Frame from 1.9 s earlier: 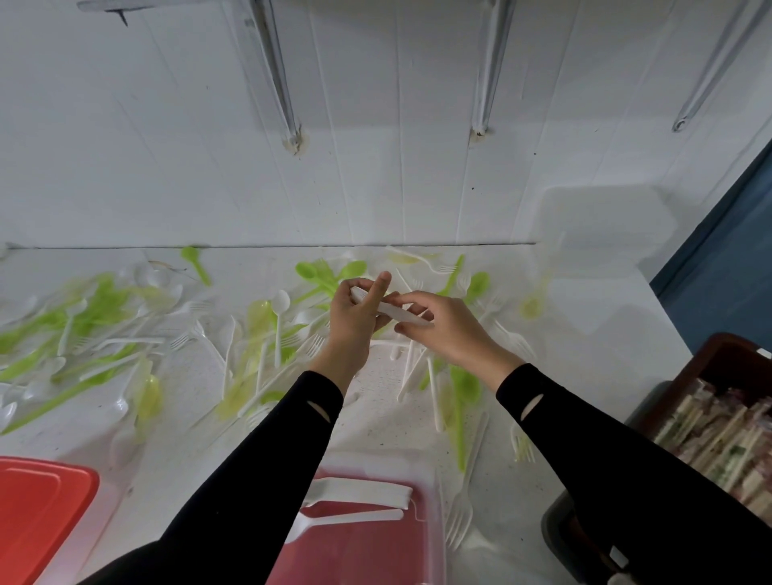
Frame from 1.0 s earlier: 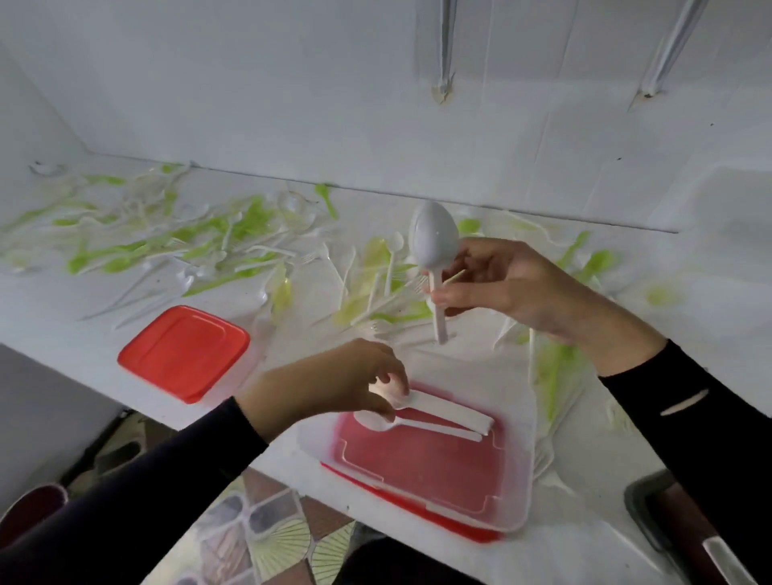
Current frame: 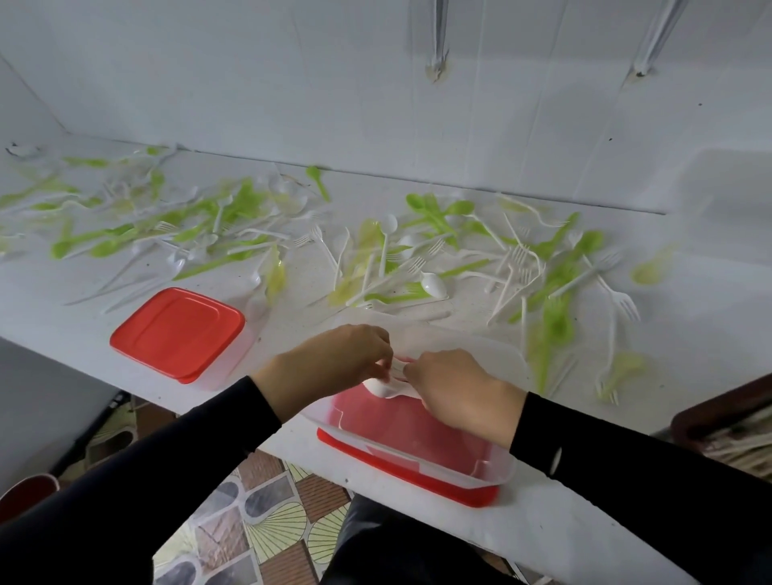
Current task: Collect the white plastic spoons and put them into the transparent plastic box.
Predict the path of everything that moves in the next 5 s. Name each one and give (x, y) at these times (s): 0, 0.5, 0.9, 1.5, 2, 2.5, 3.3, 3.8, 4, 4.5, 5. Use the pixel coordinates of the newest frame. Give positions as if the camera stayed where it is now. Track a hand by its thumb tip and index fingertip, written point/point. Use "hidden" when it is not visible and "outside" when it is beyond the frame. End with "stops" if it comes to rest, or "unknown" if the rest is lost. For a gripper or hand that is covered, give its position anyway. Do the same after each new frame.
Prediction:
small stack of white plastic spoons: (392, 387) (420, 393) stops
white plastic spoon: (386, 241) (386, 241) (386, 241) (410, 243) (384, 230) (378, 223) (445, 197) (438, 168) (438, 183) (451, 247) (445, 258)
white plastic spoon: (433, 286) (433, 286) (433, 286) (441, 305) (473, 202) hidden hidden (485, 233) (498, 249) hidden hidden
green plastic fork: hidden hidden hidden hidden (437, 215) (437, 215) (461, 219) (519, 281) (526, 284) stops
left hand: (386, 372)/(386, 370) (384, 375)/(388, 366) (381, 256)/(375, 254) (413, 252)/(417, 234) (409, 215)/(401, 227) (397, 231)/(383, 224) (450, 191)/(448, 189) (443, 162)/(439, 159) (435, 143)/(435, 142) (460, 177)/(463, 198) (451, 171)/(470, 202)
right hand: (421, 372)/(408, 366) (385, 333)/(396, 340) (442, 275)/(441, 277) (457, 296)/(431, 281) (470, 202)/(460, 204) (446, 211)/(477, 212) (458, 236)/(465, 226) (488, 232)/(481, 221) (492, 251)/(488, 236) (521, 287)/(502, 257) (521, 245)/(522, 210)

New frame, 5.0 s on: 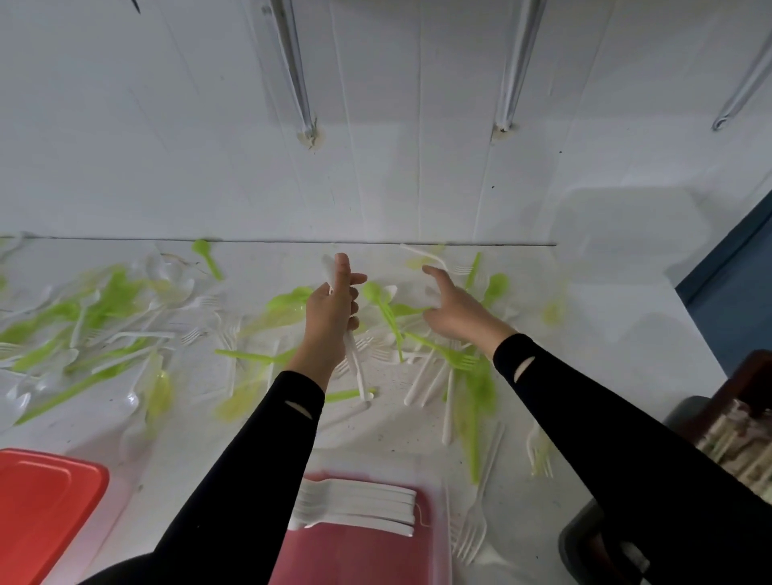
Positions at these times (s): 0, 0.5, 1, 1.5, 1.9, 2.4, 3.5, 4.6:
white plastic spoon: (351, 344) (349, 347) (353, 349) (383, 353) (377, 353) hidden hidden hidden
white plastic spoon: hidden hidden (458, 238) (428, 290) (444, 349) hidden hidden hidden
bunch of white plastic spoons: hidden hidden hidden hidden hidden (392, 353) (382, 340) (300, 355)
left hand: (337, 253)/(365, 279) (326, 256)/(342, 274) (341, 261)/(348, 274) (389, 266)/(422, 289) (387, 300)/(390, 284) (369, 297)/(379, 302) (355, 277)/(370, 291) (289, 331)/(289, 309)
right hand: (429, 311)/(424, 272) (391, 279)/(398, 284) (446, 240)/(454, 243) (397, 288)/(401, 292) (414, 300)/(419, 283) (393, 326)/(370, 303) (370, 362)/(357, 318) (323, 366)/(307, 343)

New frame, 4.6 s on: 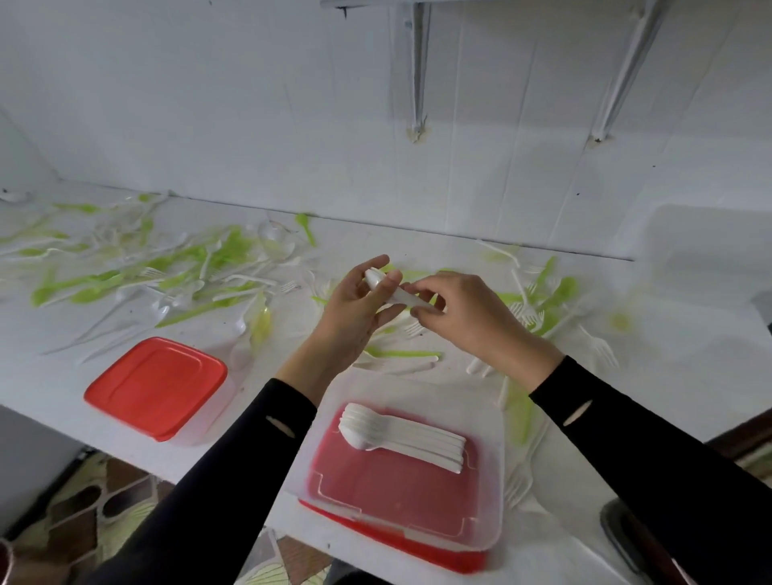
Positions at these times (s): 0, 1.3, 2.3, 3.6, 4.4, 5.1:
bunch of white plastic spoons: (398, 293) (363, 437) (389, 448) hidden hidden hidden
thick bunch of white plastic spoons: hidden hidden hidden hidden (67, 243) (138, 296)
white plastic spoon: hidden hidden (118, 335) (118, 335) (118, 335) (102, 336)
left hand: (393, 272)/(391, 259) (358, 346)/(364, 359) (231, 320)/(214, 325) (150, 311)/(137, 308) (66, 232)/(73, 220) (152, 302)/(142, 304)
right hand: (413, 307)/(402, 288) (381, 436)/(380, 423) (253, 331)/(253, 336) (162, 302)/(171, 292) (207, 245)/(205, 251) (208, 222)/(210, 214)

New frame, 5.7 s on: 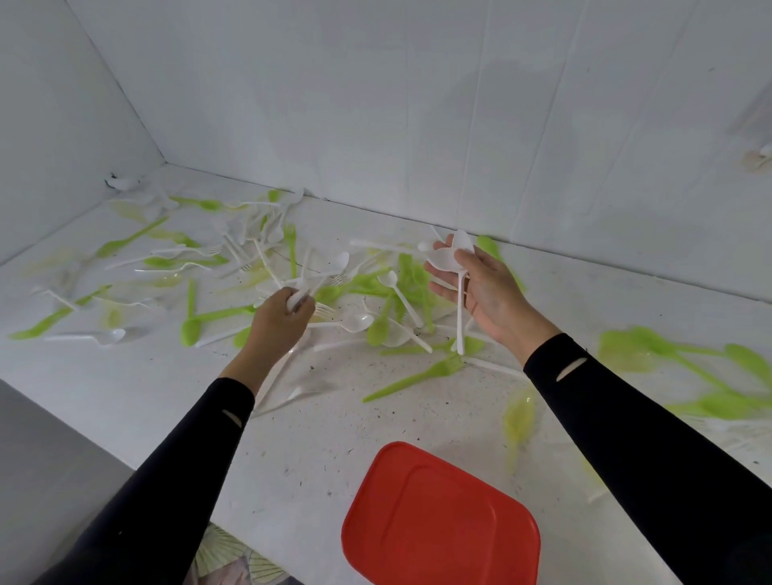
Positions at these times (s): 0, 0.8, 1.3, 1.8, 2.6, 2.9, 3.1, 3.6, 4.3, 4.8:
thick bunch of white plastic spoons: (297, 299) (330, 301) (354, 315) (377, 262) (380, 260) (381, 255) (381, 268) (418, 235) (434, 213) (604, 220)
white plastic spoon: (461, 289) (405, 330) (421, 320) (463, 309) (515, 282) (534, 301) (545, 295) (498, 250) (517, 280) (661, 298)
left hand: (308, 299)/(305, 308) (330, 305)/(328, 298) (353, 316)/(346, 316) (384, 271)/(369, 277) (395, 271)/(375, 268) (390, 253)/(383, 256) (390, 244)/(387, 245) (431, 235)/(414, 244) (434, 216)/(429, 209) (641, 247)/(623, 211)
right hand: (454, 252)/(442, 242) (400, 332)/(406, 328) (426, 324)/(431, 318) (437, 302)/(441, 295) (500, 284)/(508, 290) (517, 270)/(529, 278) (541, 257)/(544, 259) (484, 255)/(495, 260) (495, 235)/(496, 238) (627, 223)/(629, 251)

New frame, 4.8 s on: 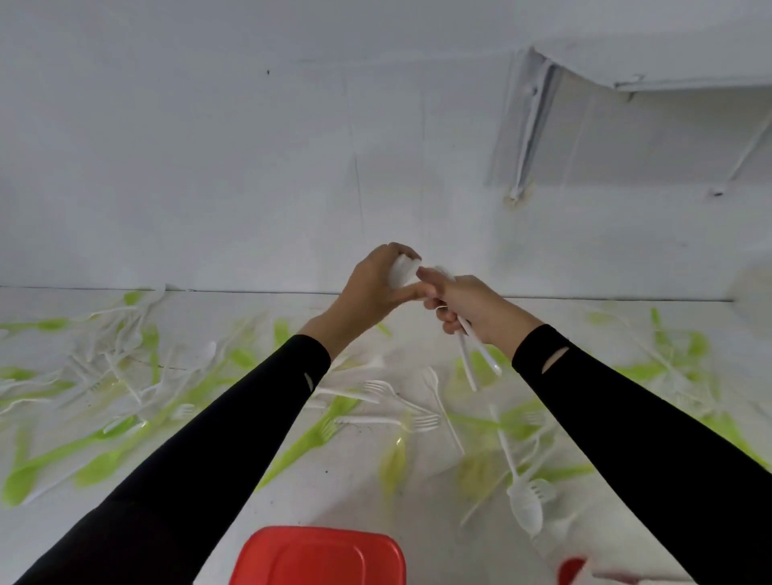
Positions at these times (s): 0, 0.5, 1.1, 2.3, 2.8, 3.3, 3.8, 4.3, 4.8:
thick bunch of white plastic spoons: (402, 273) (589, 344) (545, 342) (667, 431) (662, 413) (660, 423) (664, 415) (666, 412) (647, 379)
white plastic spoon: (461, 326) (672, 353) (738, 399) (715, 366) (705, 410) (684, 415) hidden hidden hidden
left hand: (433, 289)/(415, 262) (637, 305)/(618, 288) (564, 340)/(545, 347) (688, 358)/(685, 376) (660, 343)/(628, 354) (634, 342)/(637, 360) (657, 348)/(627, 338) (637, 341)/(623, 343) (664, 370)/(621, 342)
right hand: (421, 271)/(427, 293) (622, 284)/(647, 310) (707, 356)/(700, 353) (707, 350)/(696, 356) (686, 384)/(681, 395) (681, 392)/(661, 411) (675, 400)/(659, 394) (680, 439)/(654, 387) (669, 412)/(652, 381)

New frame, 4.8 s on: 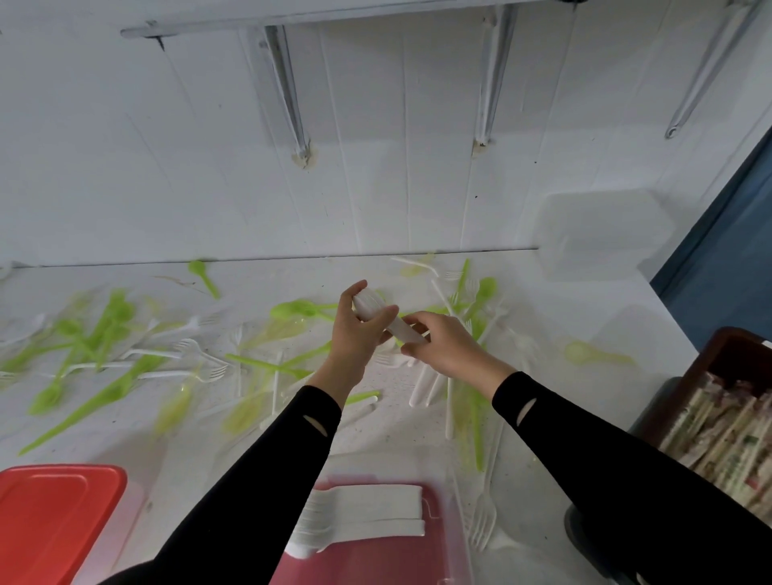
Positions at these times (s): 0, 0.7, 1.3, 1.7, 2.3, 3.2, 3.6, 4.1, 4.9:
thick bunch of white plastic spoons: (388, 318) (294, 420) outside (330, 565) (324, 564) hidden hidden hidden hidden
left hand: (395, 309)/(371, 287) (293, 400)/(307, 391) (272, 413)/(289, 417) (271, 414)/(286, 415) (274, 413)/(290, 418) outside outside outside outside
right hand: (402, 347)/(400, 321) (328, 443)/(297, 414) (352, 579)/(345, 562) (358, 568)/(352, 529) (349, 577)/(355, 542) (3, 431)/(31, 438) outside outside (27, 305)/(32, 306)

